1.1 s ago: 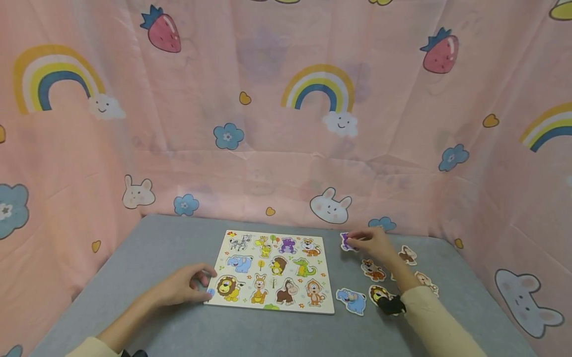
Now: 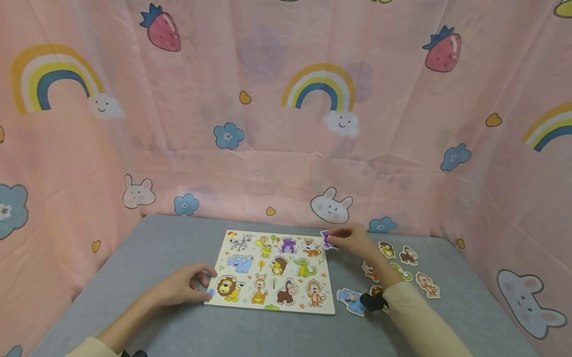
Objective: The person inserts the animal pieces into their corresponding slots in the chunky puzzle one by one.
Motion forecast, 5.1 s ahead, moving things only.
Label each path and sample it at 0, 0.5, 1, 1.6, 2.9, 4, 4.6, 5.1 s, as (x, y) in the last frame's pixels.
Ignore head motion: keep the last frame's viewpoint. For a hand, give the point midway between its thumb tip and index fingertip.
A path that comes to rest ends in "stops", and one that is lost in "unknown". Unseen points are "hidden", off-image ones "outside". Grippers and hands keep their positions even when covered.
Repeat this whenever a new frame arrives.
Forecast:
purple hippo puzzle piece: (328, 239) (316, 237) (304, 239) (296, 243) (289, 244) stops
right hand: (334, 238) (323, 236) (312, 238) (304, 240) (295, 241) (293, 242) (295, 244) (303, 239)

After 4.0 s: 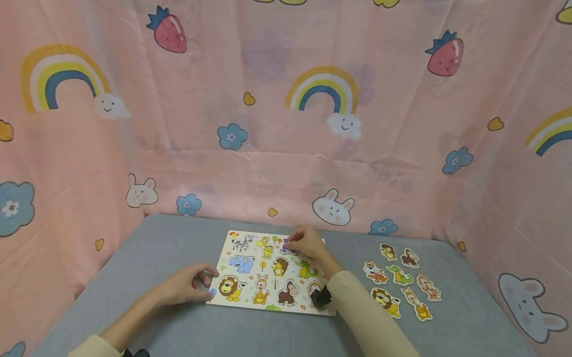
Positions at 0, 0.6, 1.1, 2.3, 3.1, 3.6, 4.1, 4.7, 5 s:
right hand: (295, 243) (296, 245) (304, 240) (345, 240) (372, 252) (379, 262) (380, 269) stops

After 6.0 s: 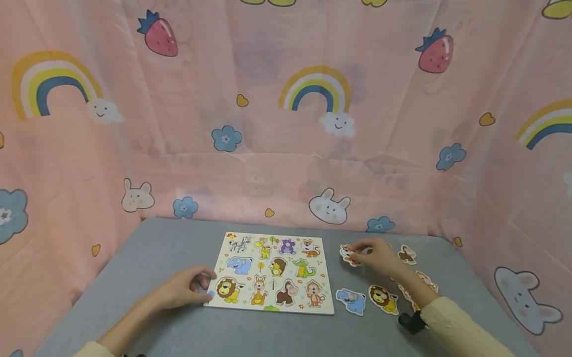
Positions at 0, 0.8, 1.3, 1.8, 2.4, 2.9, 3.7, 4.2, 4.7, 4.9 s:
orange tiger puzzle piece: (350, 255) (332, 251) (323, 248) (317, 245) (312, 247) stops
right hand: (356, 253) (337, 249) (329, 246) (322, 243) (317, 244) stops

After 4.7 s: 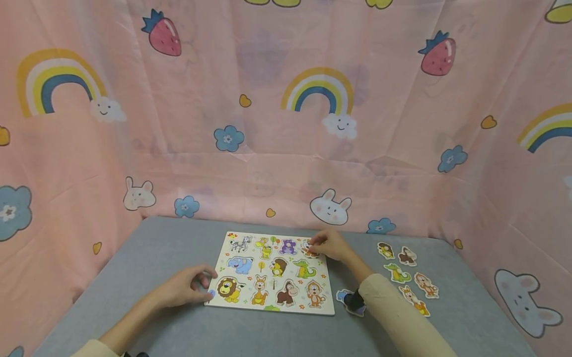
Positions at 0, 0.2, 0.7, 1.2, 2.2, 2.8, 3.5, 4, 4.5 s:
right hand: (318, 246) (318, 246) (318, 247) (319, 246) (345, 242) (368, 242) (406, 248) (410, 254) (408, 264)

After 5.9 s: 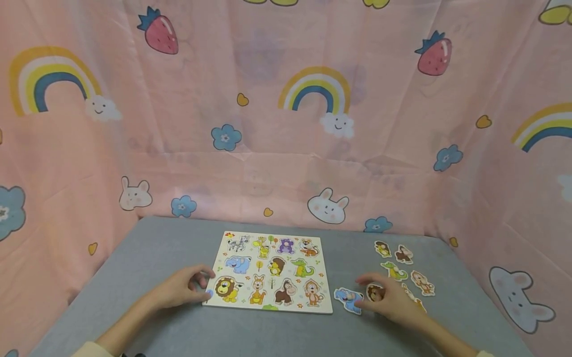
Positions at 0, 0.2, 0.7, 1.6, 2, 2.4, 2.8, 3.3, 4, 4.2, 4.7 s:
blue elephant puzzle piece: (349, 300) (349, 300) (350, 299) (349, 298) (346, 291) (341, 284) (334, 281) (326, 280) (306, 273) (298, 273) (273, 275)
right hand: (363, 290) (358, 295) (353, 295) (354, 292) (353, 288) (348, 282) (340, 278) (332, 276) (313, 271) (305, 271) (282, 272)

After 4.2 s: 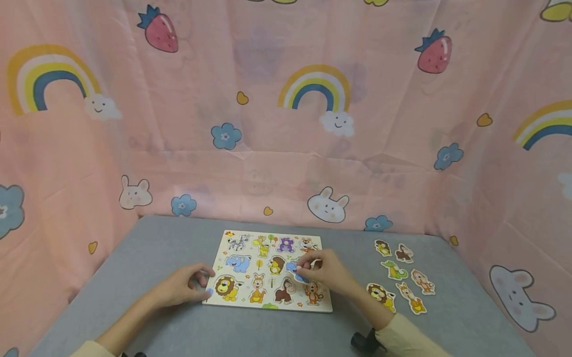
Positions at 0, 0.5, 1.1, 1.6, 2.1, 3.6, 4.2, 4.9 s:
blue elephant puzzle piece: (298, 272) (273, 274) (254, 269) (246, 262) (239, 259) stops
right hand: (305, 270) (282, 271) (264, 266) (256, 258) (248, 255) (244, 261) (244, 259) (258, 248)

